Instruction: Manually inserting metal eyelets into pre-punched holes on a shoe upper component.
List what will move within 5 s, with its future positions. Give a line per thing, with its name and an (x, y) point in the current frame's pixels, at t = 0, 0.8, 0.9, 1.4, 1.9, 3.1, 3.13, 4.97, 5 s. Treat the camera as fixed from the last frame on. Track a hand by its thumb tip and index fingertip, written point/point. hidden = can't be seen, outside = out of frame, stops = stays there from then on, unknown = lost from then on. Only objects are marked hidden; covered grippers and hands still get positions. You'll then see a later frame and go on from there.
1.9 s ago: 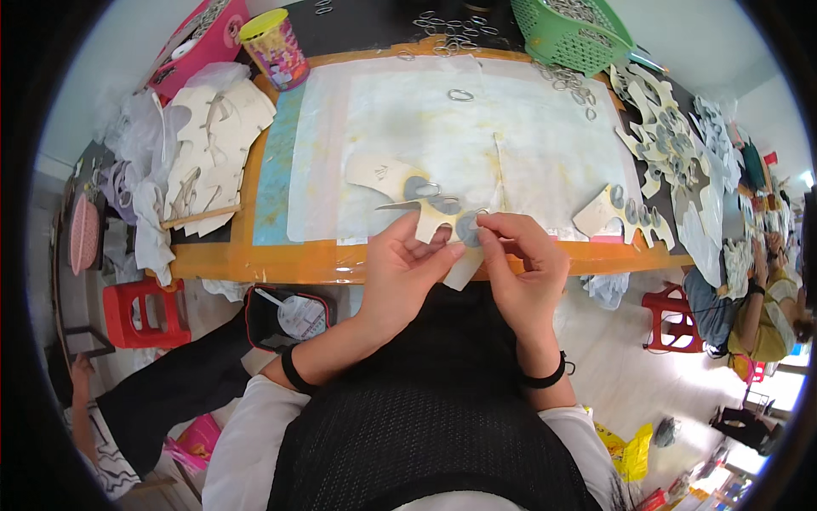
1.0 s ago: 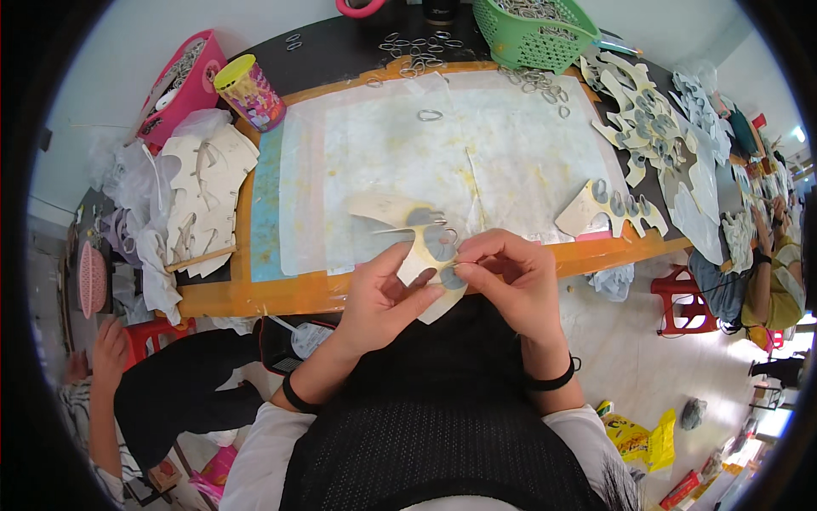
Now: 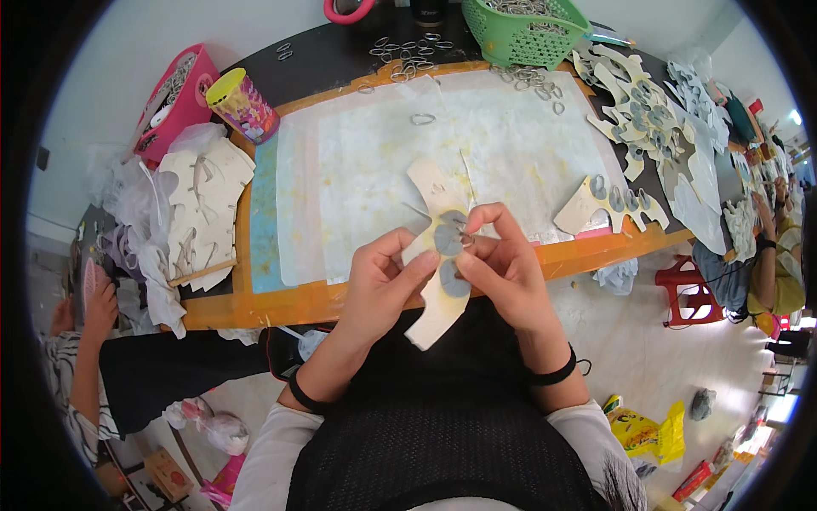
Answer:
cream shoe upper piece with grey tabs and metal rings: (442, 248) (409, 243) (406, 244) (426, 247) (417, 241) (405, 234) (404, 234) (441, 232) (441, 232)
left hand: (432, 252)/(437, 243) (436, 258)/(437, 240) (431, 253)/(435, 238) (424, 260)/(438, 251) (440, 268)/(443, 251) (426, 246)/(419, 210) (424, 245)/(417, 208) (514, 308)/(486, 305) (518, 304)/(490, 303)
right hand: (462, 261)/(474, 226) (452, 273)/(468, 231) (450, 276)/(466, 231) (454, 277)/(451, 276) (454, 271)/(452, 261) (453, 290)/(452, 282) (450, 288)/(451, 282) (515, 296)/(502, 298) (526, 285)/(510, 294)

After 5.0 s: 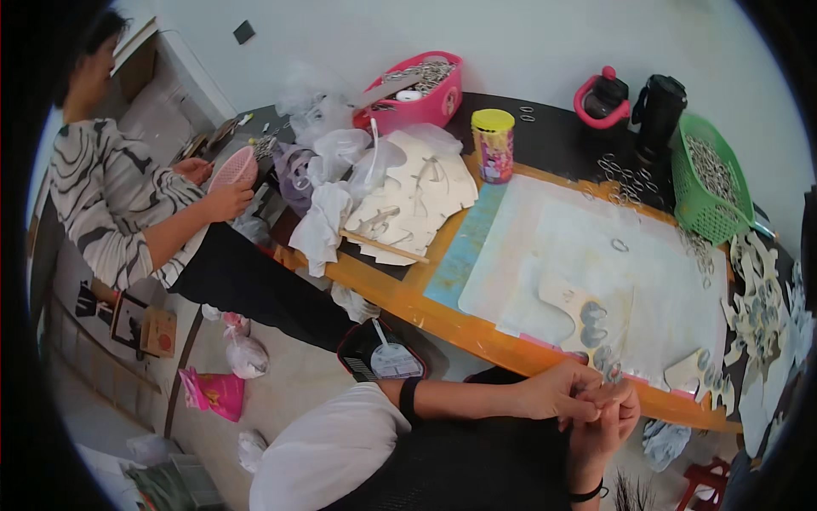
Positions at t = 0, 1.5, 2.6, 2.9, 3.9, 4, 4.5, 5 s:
left hand: (598, 416)/(578, 405) (563, 384)/(553, 366) (544, 401)/(573, 357) (565, 408)/(586, 363) (529, 389)/(514, 374) (515, 379)/(509, 371) (426, 340)/(420, 302) (475, 353)/(446, 281)
right hand: (620, 402)/(601, 405) (580, 351)/(536, 332) (563, 365)/(576, 352) (591, 366)/(584, 363) (528, 371)/(507, 346) (512, 378)/(493, 351) (562, 412)/(533, 372) (539, 414)/(522, 383)

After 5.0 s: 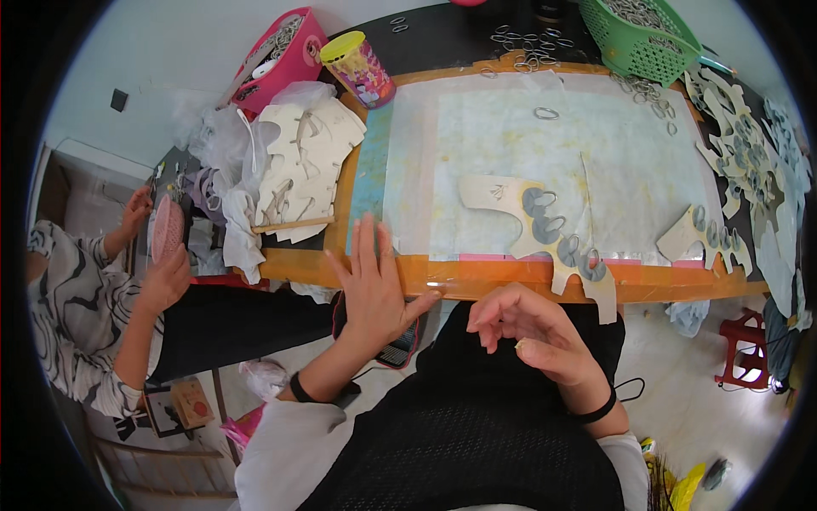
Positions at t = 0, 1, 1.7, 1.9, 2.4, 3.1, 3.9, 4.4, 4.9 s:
cream shoe upper piece with grey tabs and metal rings: (545, 236) (541, 236) (495, 222) (492, 223) (508, 239) (528, 274) (527, 276) (543, 287) (552, 309)
left hand: (444, 289)/(384, 228) (493, 210)/(506, 185) (452, 261)/(449, 237) (458, 259)/(449, 224) (456, 264)/(468, 235) (488, 295)/(502, 264) (511, 305)/(534, 280) (537, 290)/(537, 280) (535, 313)/(521, 319)
right hand: (518, 347)/(487, 316) (548, 283)/(558, 261) (511, 245)/(508, 208) (504, 248)/(521, 199) (545, 247)/(560, 194) (566, 294)/(565, 264) (595, 289)/(620, 251) (567, 298)/(591, 246) (573, 278)/(566, 216)

